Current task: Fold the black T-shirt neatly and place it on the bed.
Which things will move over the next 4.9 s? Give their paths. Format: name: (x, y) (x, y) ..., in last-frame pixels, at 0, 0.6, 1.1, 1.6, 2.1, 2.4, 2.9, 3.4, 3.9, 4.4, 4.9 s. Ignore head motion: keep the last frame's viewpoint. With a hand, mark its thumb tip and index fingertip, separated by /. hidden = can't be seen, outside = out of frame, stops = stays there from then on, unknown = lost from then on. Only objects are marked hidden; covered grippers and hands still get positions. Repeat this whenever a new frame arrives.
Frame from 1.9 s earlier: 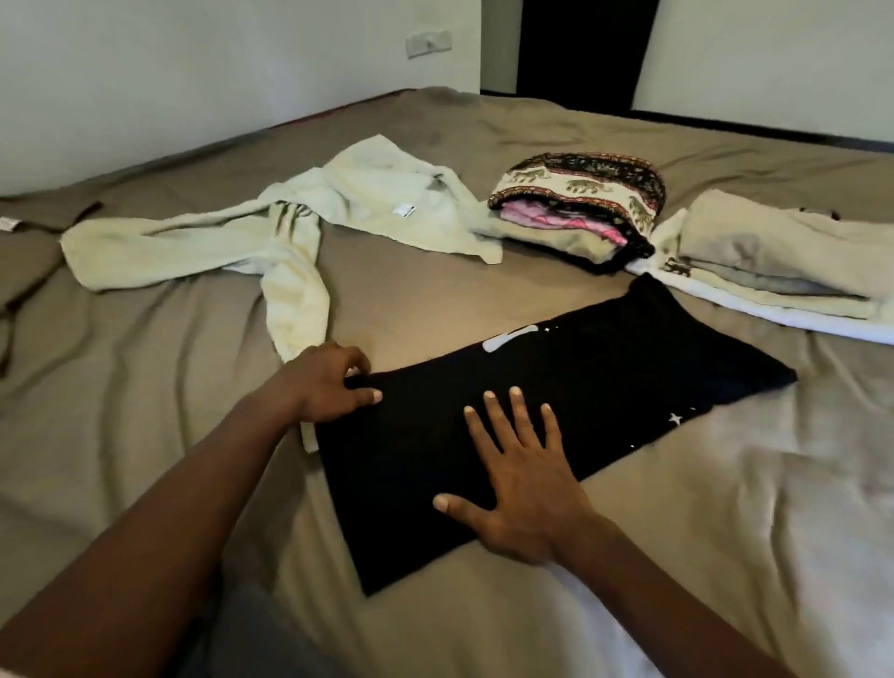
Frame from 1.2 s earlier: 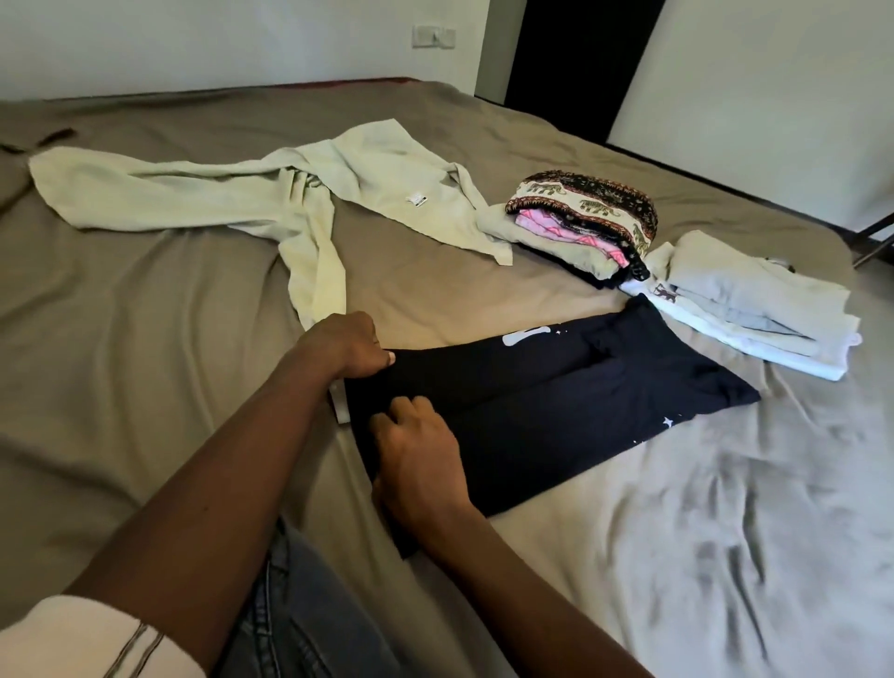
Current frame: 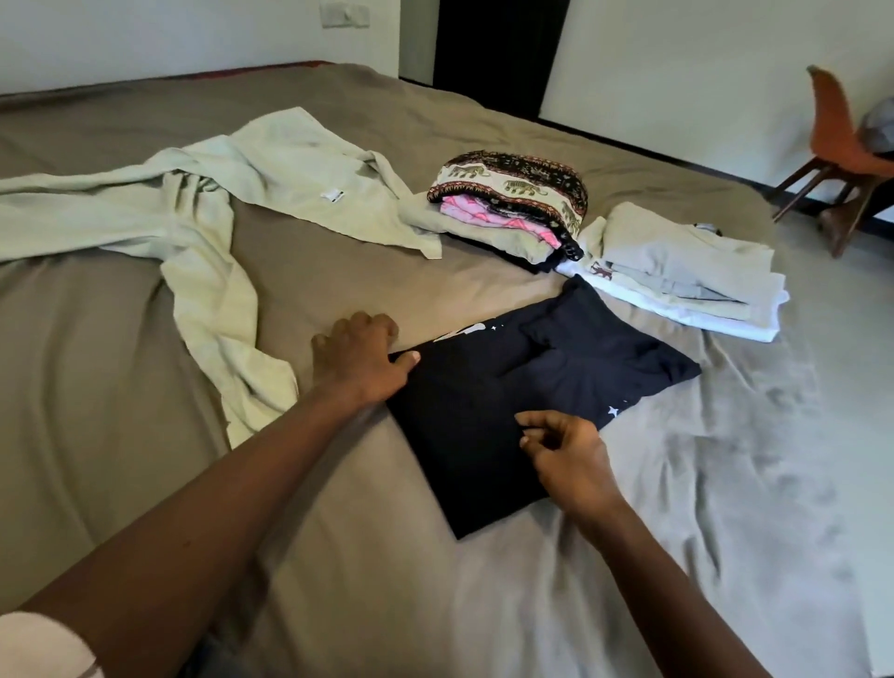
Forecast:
black T-shirt with white print: (528, 391) (528, 386) (535, 377) (534, 376) (511, 370) (507, 385) (498, 386) (507, 357) (531, 359) (512, 316) (449, 412)
left hand: (416, 354)/(395, 341) (383, 356)/(370, 357) (406, 349)/(378, 357) (402, 341)/(365, 366) (396, 274)/(395, 276) (498, 293)/(492, 301) (460, 365)/(422, 358) (489, 316)/(444, 292) (637, 367)/(628, 348) (614, 354)/(620, 321) (399, 388)/(394, 377)
right hand: (526, 441)/(516, 426) (498, 374)/(495, 372) (456, 407)/(472, 367) (454, 495)/(459, 479) (519, 400)/(502, 378) (574, 425)/(590, 403) (586, 429)/(609, 393) (560, 401)/(560, 371) (658, 388)/(653, 399) (697, 366)/(672, 358) (562, 378)/(568, 366)

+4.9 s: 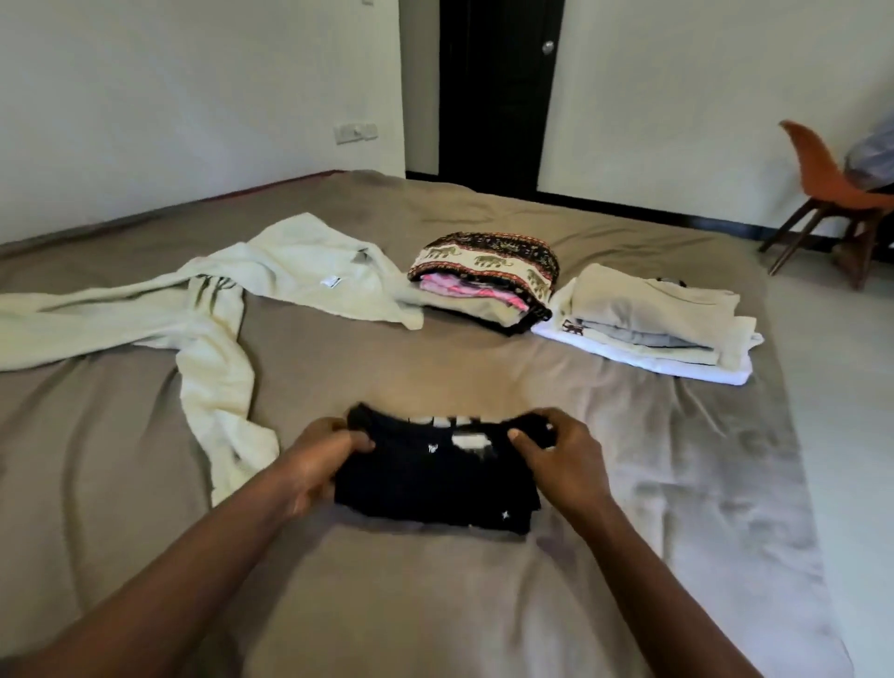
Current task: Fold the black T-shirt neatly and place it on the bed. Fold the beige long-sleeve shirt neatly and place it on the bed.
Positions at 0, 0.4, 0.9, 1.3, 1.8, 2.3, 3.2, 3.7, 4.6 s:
black T-shirt with white print: (440, 472) (436, 478) (425, 465) (429, 470) (477, 416) (671, 258) (642, 293) stops
beige long-sleeve shirt: (217, 296) (217, 296) (217, 296) (217, 296) (217, 296) (217, 296) (217, 296) (219, 296) (325, 363)
left hand: (366, 448)/(366, 438) (368, 432)/(362, 435) (366, 401)/(352, 409) (373, 407)/(348, 406) (410, 412)/(411, 402) (614, 241)/(601, 239) (201, 396)/(187, 393) (172, 398)/(184, 405) (262, 384)/(254, 382)
right hand: (514, 430)/(521, 419) (515, 420)/(516, 420) (528, 396)/(520, 395) (509, 399)/(539, 401) (549, 423)/(545, 406) (731, 255)/(737, 261) (390, 378)/(384, 368) (253, 414)/(237, 389) (392, 388)/(411, 379)

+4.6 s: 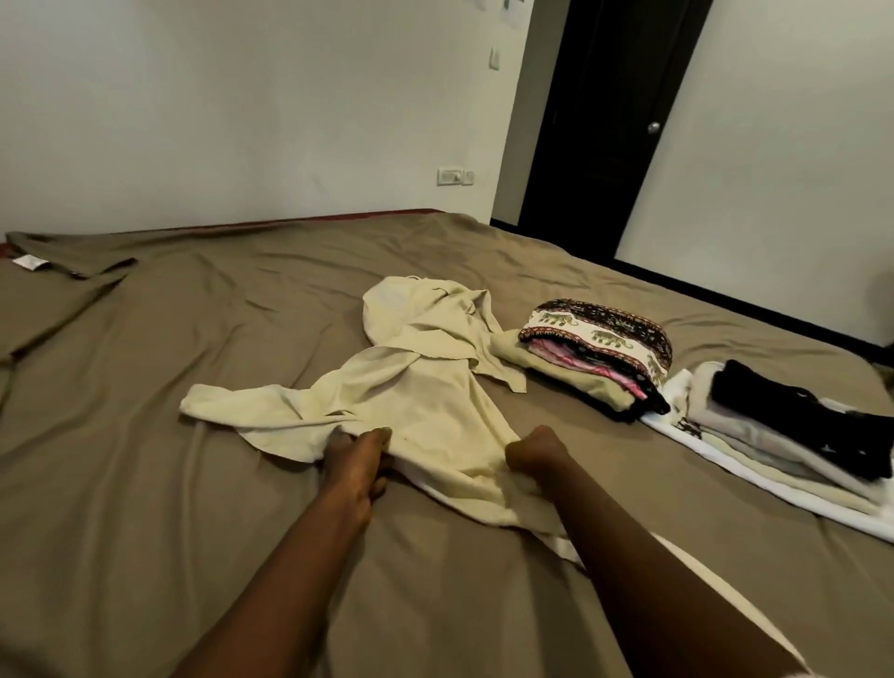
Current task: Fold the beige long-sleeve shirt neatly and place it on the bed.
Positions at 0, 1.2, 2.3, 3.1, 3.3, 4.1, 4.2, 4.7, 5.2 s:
beige long-sleeve shirt: (412, 405) (470, 403) (521, 533) (539, 521) (552, 543) (618, 304) (682, 249) (702, 399) (658, 476)
left hand: (384, 432)/(374, 426) (376, 349)/(363, 309) (471, 503)/(471, 505) (518, 505)/(520, 457) (519, 474)/(523, 470) unknown
right hand: (505, 461)/(520, 453) (558, 337)/(566, 372) (589, 571)/(573, 555) (564, 482)/(560, 477) (568, 455)/(556, 460) outside unknown

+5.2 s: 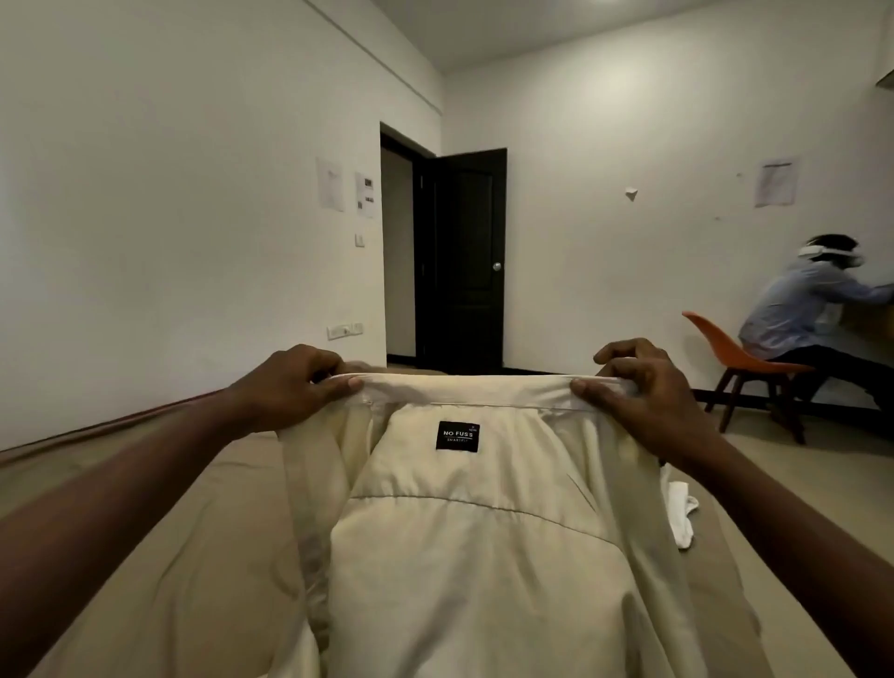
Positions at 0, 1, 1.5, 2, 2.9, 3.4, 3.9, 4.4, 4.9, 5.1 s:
beige long-sleeve shirt: (475, 545) outside outside outside outside outside outside outside outside outside
left hand: (362, 379)/(345, 398) (397, 677)/(402, 666) (404, 662)/(412, 656) (403, 653)/(410, 644) (426, 618)/(417, 578) (423, 638)/(429, 621) (412, 626)/(397, 612) (423, 636)/(425, 629) (423, 634)/(416, 638) (429, 638)/(425, 637)
right hand: (574, 383)/(585, 390) outside (398, 610)/(378, 592) (398, 581)/(386, 573) (458, 623)/(452, 589) (438, 612)/(425, 606) (435, 607)/(442, 610) (431, 636)/(436, 634) (441, 645)/(446, 645) (443, 650)/(447, 657)

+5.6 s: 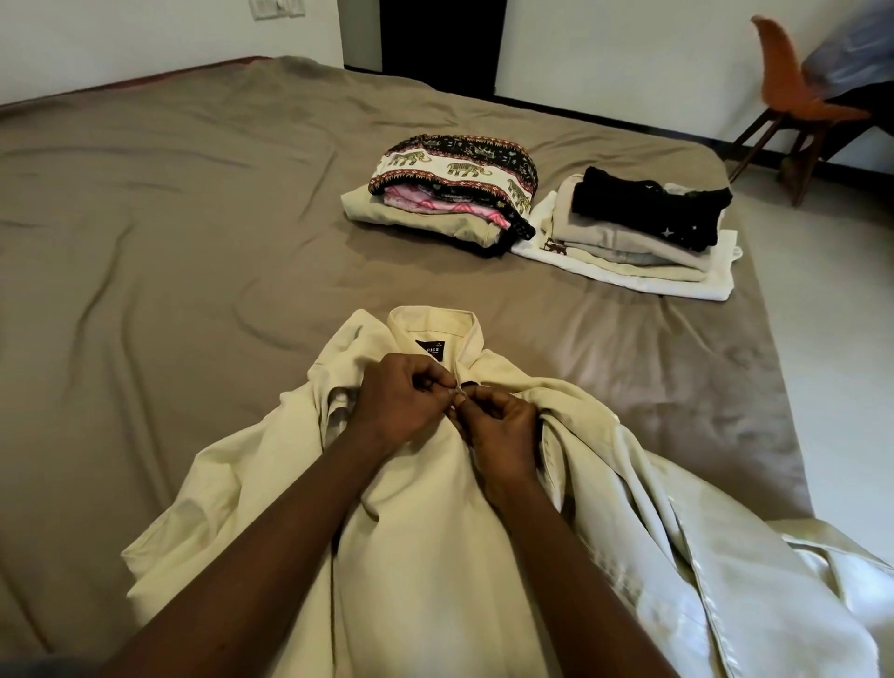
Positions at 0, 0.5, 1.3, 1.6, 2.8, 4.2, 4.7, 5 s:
beige long-sleeve shirt: (447, 524) (452, 530) (460, 533) (455, 527) (447, 553) (447, 557) (439, 502) (433, 495)
left hand: (449, 396)/(450, 389) (459, 389)/(452, 388) (454, 395)/(446, 386) (442, 387)/(438, 371) (433, 425)/(409, 423) (448, 395)/(447, 390) (427, 357)/(431, 351) (420, 370)/(427, 358)
right hand: (455, 402)/(452, 400) (448, 396)/(451, 402) (457, 392)/(441, 393) (457, 394)/(443, 394) (464, 449)/(466, 449) (446, 401)/(447, 397) (445, 366)/(440, 363) (432, 372)/(434, 375)

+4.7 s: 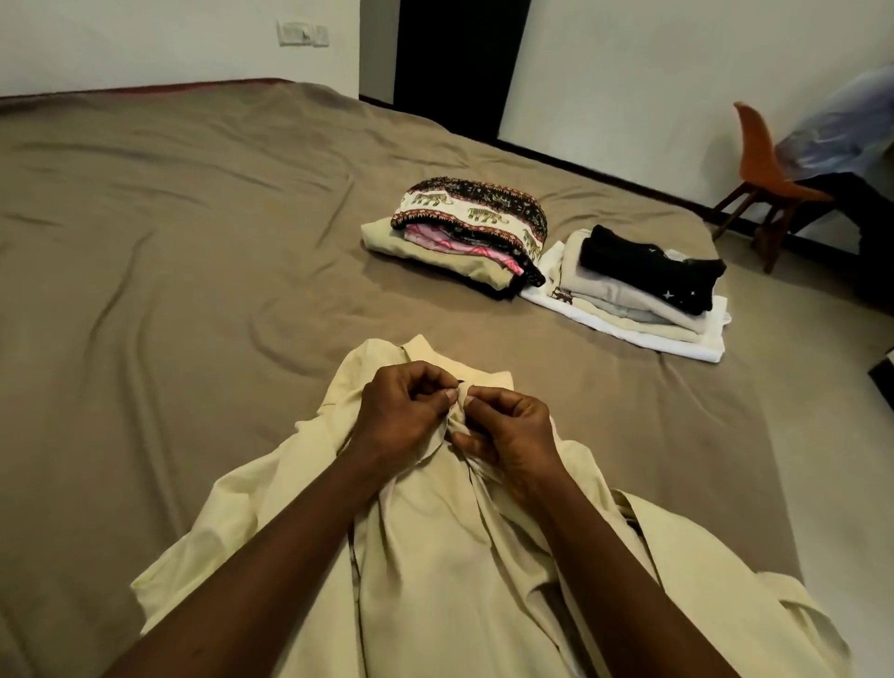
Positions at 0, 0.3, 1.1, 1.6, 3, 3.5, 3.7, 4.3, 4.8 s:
beige long-sleeve shirt: (454, 545) (448, 537) (437, 563) (443, 560) (519, 551) (519, 554) (527, 566) (552, 580) (537, 555)
left hand: (449, 396)/(454, 391) (440, 408)/(449, 397) (461, 412)/(456, 406) (467, 383)/(457, 394) (524, 402)/(516, 406) (569, 439)/(565, 420) (578, 422)/(569, 409) (605, 459)/(613, 449) (601, 431)/(597, 424)
right hand: (466, 406)/(461, 403) (451, 411)/(452, 414) (452, 432)/(455, 420) (441, 445)/(452, 420) (574, 439)/(581, 449) (566, 430)/(564, 430) (572, 429)/(573, 429) (622, 453)/(609, 450) (623, 456)/(611, 444)

